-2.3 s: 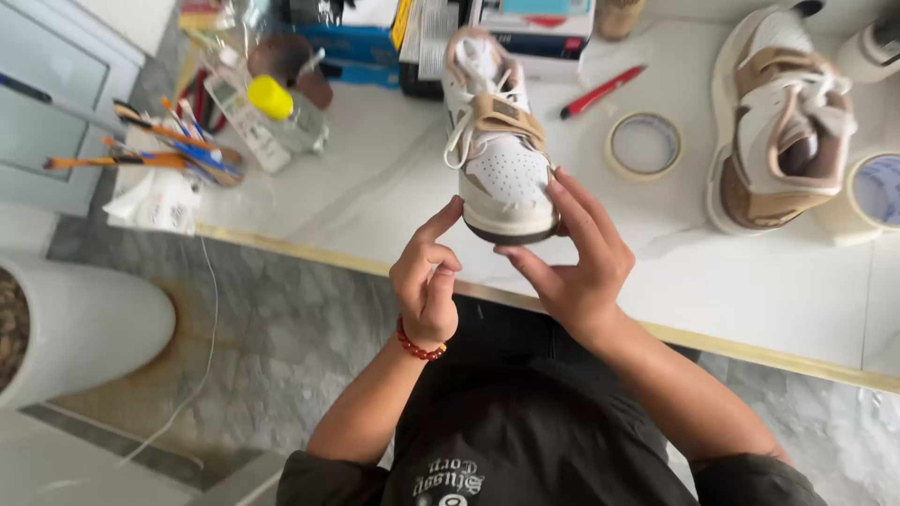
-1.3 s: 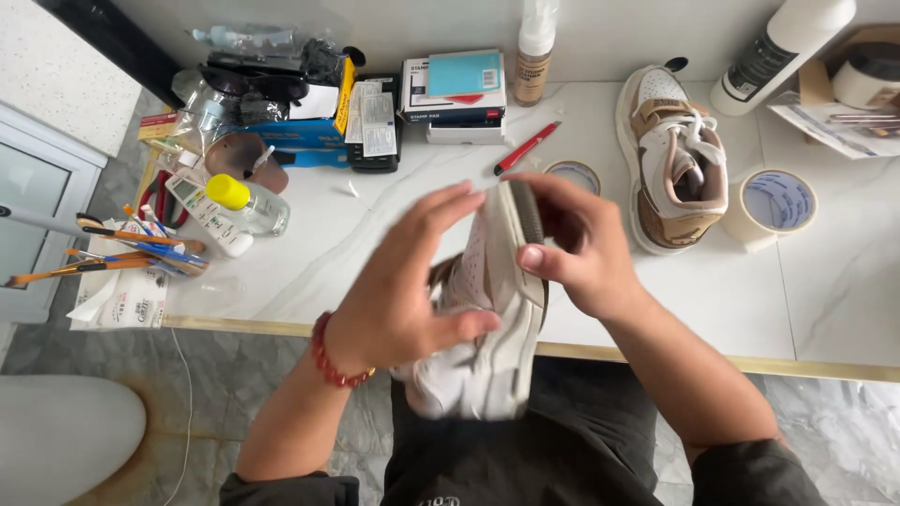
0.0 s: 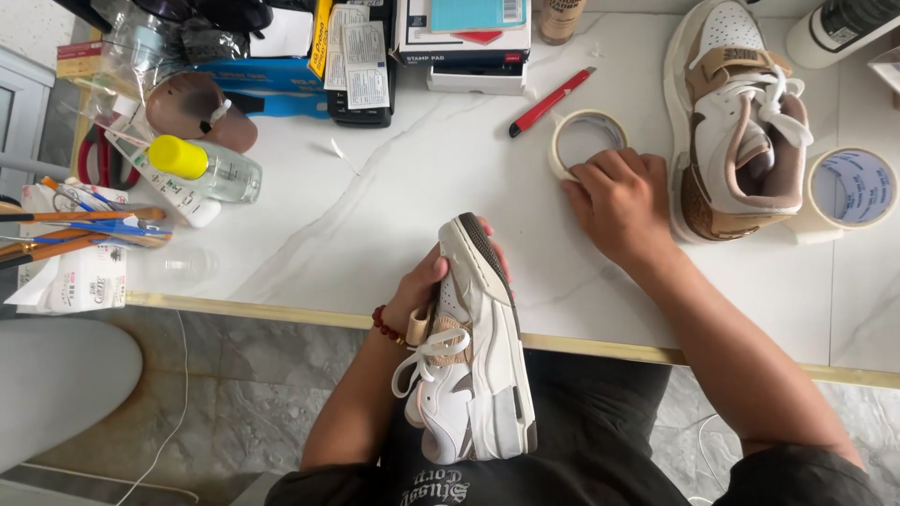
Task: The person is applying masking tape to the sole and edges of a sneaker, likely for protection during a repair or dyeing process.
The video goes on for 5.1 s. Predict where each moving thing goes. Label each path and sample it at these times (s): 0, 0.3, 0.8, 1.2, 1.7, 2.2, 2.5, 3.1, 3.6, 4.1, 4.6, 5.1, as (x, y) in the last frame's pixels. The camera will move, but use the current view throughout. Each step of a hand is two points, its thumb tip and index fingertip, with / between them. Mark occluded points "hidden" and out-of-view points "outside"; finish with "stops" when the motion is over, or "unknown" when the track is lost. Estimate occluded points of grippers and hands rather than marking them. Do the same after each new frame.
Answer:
white and tan sneaker: (471, 349) (467, 358) (486, 401) (493, 411) (543, 422) stops
narrow masking tape roll: (588, 145) (577, 174) (601, 233) (573, 268) (515, 253) (495, 231) (513, 251) (491, 231) (478, 232) (481, 239) (471, 243) (468, 243)
left hand: (442, 259)/(489, 230) (444, 304)/(490, 243) (491, 410)/(509, 313) (493, 293)/(499, 271) (472, 277)/(487, 258) (478, 271)/(475, 250) (523, 300)/(510, 250) (492, 279)/(497, 264) (471, 270)/(501, 258) (474, 282)/(502, 269) (468, 285)/(493, 272) (459, 287)/(488, 273)
right hand: (567, 187)/(575, 176) (584, 219)/(587, 211) (671, 236)/(629, 265) (651, 239)/(592, 272) (601, 211)/(591, 195) (598, 167)/(585, 137) (526, 217)/(517, 194) (518, 265)/(529, 221) (528, 255)/(530, 246) (534, 257)/(540, 249) (518, 266)/(520, 261) (510, 269)/(510, 258)

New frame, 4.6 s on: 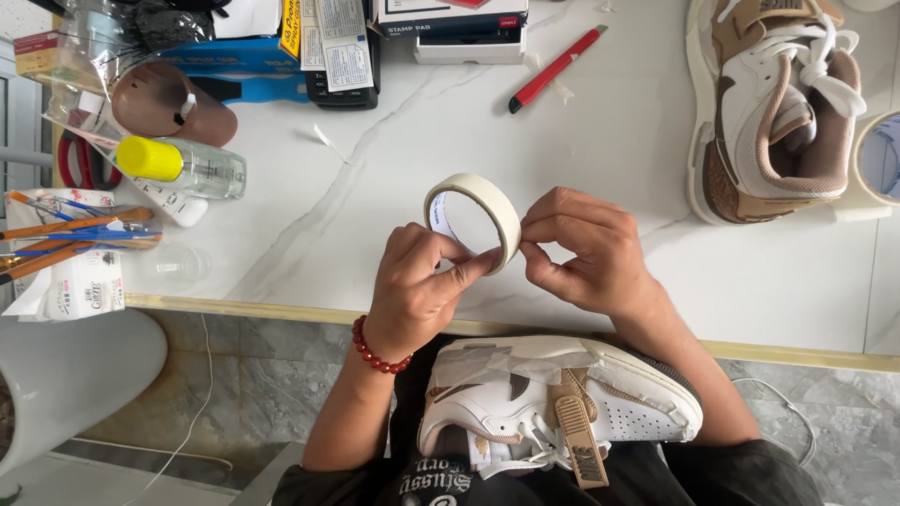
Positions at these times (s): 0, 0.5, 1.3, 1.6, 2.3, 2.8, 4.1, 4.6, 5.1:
white and tan sneaker: (555, 402) (555, 402) (555, 402) (555, 402) (555, 402) (555, 402) (573, 417) (561, 367) (552, 323)
narrow masking tape roll: (472, 224) (469, 224) (474, 233) (461, 234) (462, 267) (439, 256) (528, 285) (616, 173) (568, 193)
left hand: (472, 265)/(498, 253) (463, 268)/(493, 253) (477, 277)/(498, 264) (457, 283)/(475, 267) (452, 332)/(433, 296) (427, 320)/(409, 289) (575, 447)/(618, 352) (557, 384)/(534, 314) (564, 332)/(511, 291)
right hand: (526, 244)/(528, 240) (518, 249)/(517, 237) (542, 243)/(547, 243) (534, 232)/(530, 206) (555, 207)/(553, 211) (565, 189)/(544, 187) (580, 256)/(606, 181) (682, 168)/(733, 61) (627, 170)/(625, 66)

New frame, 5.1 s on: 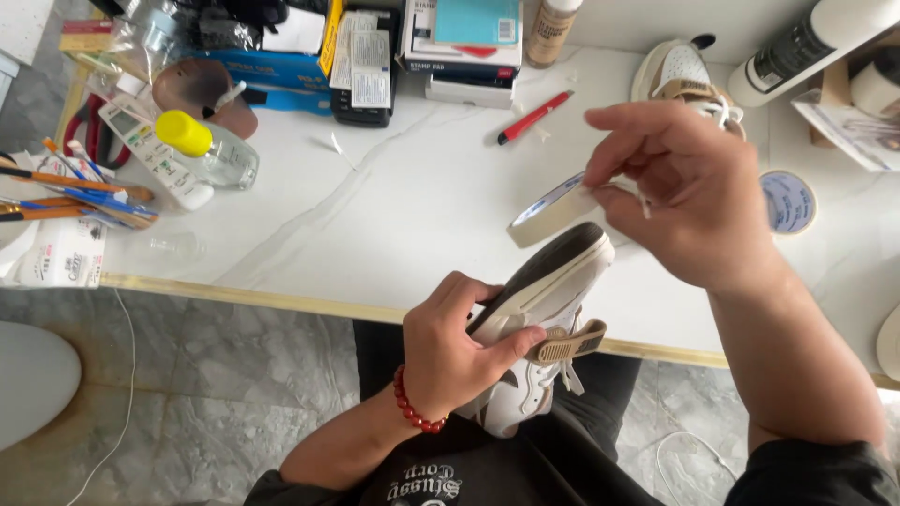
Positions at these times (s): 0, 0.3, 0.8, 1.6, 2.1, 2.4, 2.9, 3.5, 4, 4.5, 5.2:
white and tan sneaker: (534, 330) (540, 334) (527, 336) (492, 354) (492, 354) (492, 354) (496, 350) (502, 340) (495, 352) stops
narrow masking tape roll: (554, 211) (537, 213) (595, 198) (584, 270) (571, 271) (605, 286) (632, 322) (638, 316) (643, 331) (646, 329) (646, 322)
left hand: (546, 334)/(500, 300) (555, 338)/(511, 305) (558, 306)/(539, 255) (573, 303)/(557, 243) (558, 268)/(557, 254) (548, 290)/(545, 274) (538, 317)/(542, 311) (582, 327)/(569, 301) (552, 331)/(546, 326) (544, 329)/(538, 324) (539, 333)/(544, 321)
right hand: (597, 196)/(596, 120) (591, 189)/(574, 116) (617, 175)/(613, 125) (585, 250)/(555, 202) (567, 290)/(560, 228) (603, 311)/(592, 275) (616, 361)/(580, 327) (606, 356)/(590, 315) (598, 375)/(579, 334) (607, 362)/(581, 336) (612, 354)/(583, 330)

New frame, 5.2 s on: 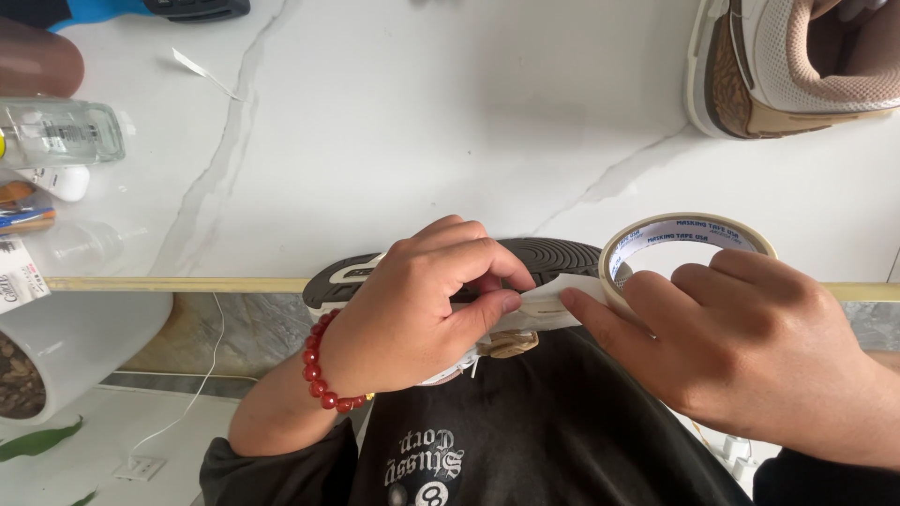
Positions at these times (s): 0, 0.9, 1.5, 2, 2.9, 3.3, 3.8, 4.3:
left hand: (515, 301)/(518, 288) (501, 287)/(521, 253) (554, 322)/(560, 253) (543, 288)/(549, 275) (523, 298)/(545, 274) (521, 300)/(541, 293) (513, 303)/(528, 300) (498, 307)/(516, 305)
right hand: (628, 316)/(581, 290) (626, 320)/(583, 290) (623, 317)/(586, 284) (625, 318)/(588, 288) (624, 324)/(589, 293) (627, 328)/(584, 292) (623, 333)/(575, 302) (615, 333)/(576, 306)

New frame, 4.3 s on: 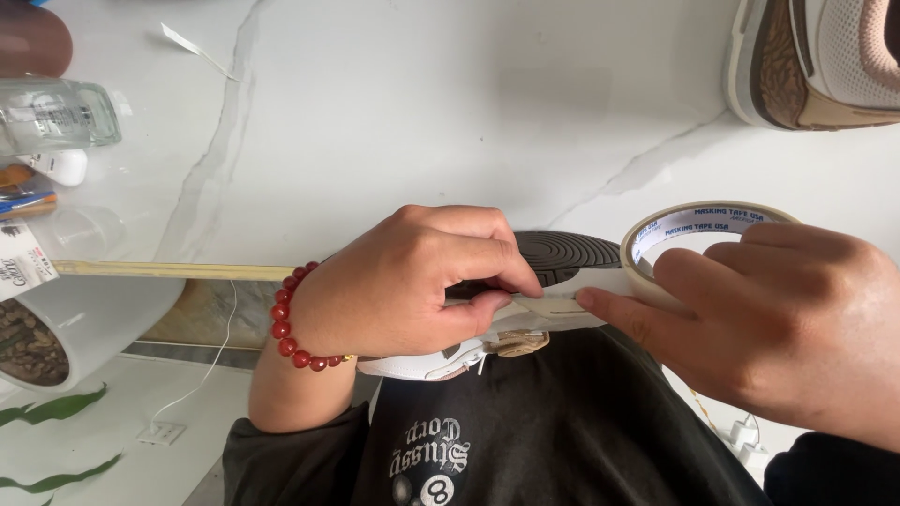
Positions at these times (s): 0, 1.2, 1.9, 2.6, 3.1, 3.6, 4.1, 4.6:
white and tan sneaker: (481, 302) (484, 299) (491, 299) (488, 299) (488, 298) (490, 300) (491, 299) (504, 278)
narrow masking tape roll: (710, 257) (718, 264) (726, 270) (731, 273) (735, 276) (729, 278) (751, 276) (754, 257)
left hand: (507, 297)/(526, 295) (501, 294)/(536, 298) (568, 288)/(561, 280) (553, 293)/(567, 283) (539, 292)/(563, 285) (532, 293)/(559, 290) (526, 286)/(552, 293) (650, 332)/(605, 252)
right hand: (633, 325)/(591, 296) (646, 328)/(588, 286) (641, 322)/(616, 295) (657, 326)/(607, 284) (669, 331)/(606, 276) (647, 322)/(599, 280) (695, 306)/(628, 250) (683, 299)/(654, 225)

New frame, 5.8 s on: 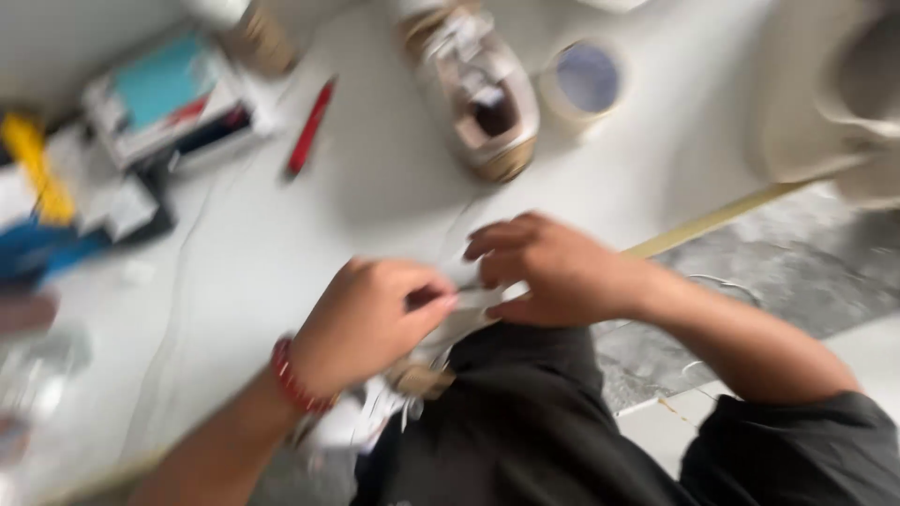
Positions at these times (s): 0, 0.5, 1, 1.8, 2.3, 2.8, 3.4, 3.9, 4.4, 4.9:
white and tan sneaker: (415, 358) (381, 383) (377, 377) (378, 375) (379, 375) (379, 377) (382, 379) (384, 376) stops
left hand: (449, 302)/(448, 294) (417, 342)/(418, 326) (398, 346)/(396, 345) (399, 350)/(389, 347) (404, 354)/(393, 350) (402, 356)/(394, 353) (404, 356)/(390, 353) (404, 357)/(390, 358) (400, 354)/(388, 353) (426, 338)/(400, 333)
right hand: (501, 318)/(493, 290) (454, 332)/(445, 322) (453, 339)/(461, 321) (455, 346)/(468, 328) (457, 349)/(465, 333) (462, 350)/(471, 331) (468, 352)/(482, 331) (457, 350)/(459, 320) (452, 348)/(460, 335) (456, 347)/(463, 334)

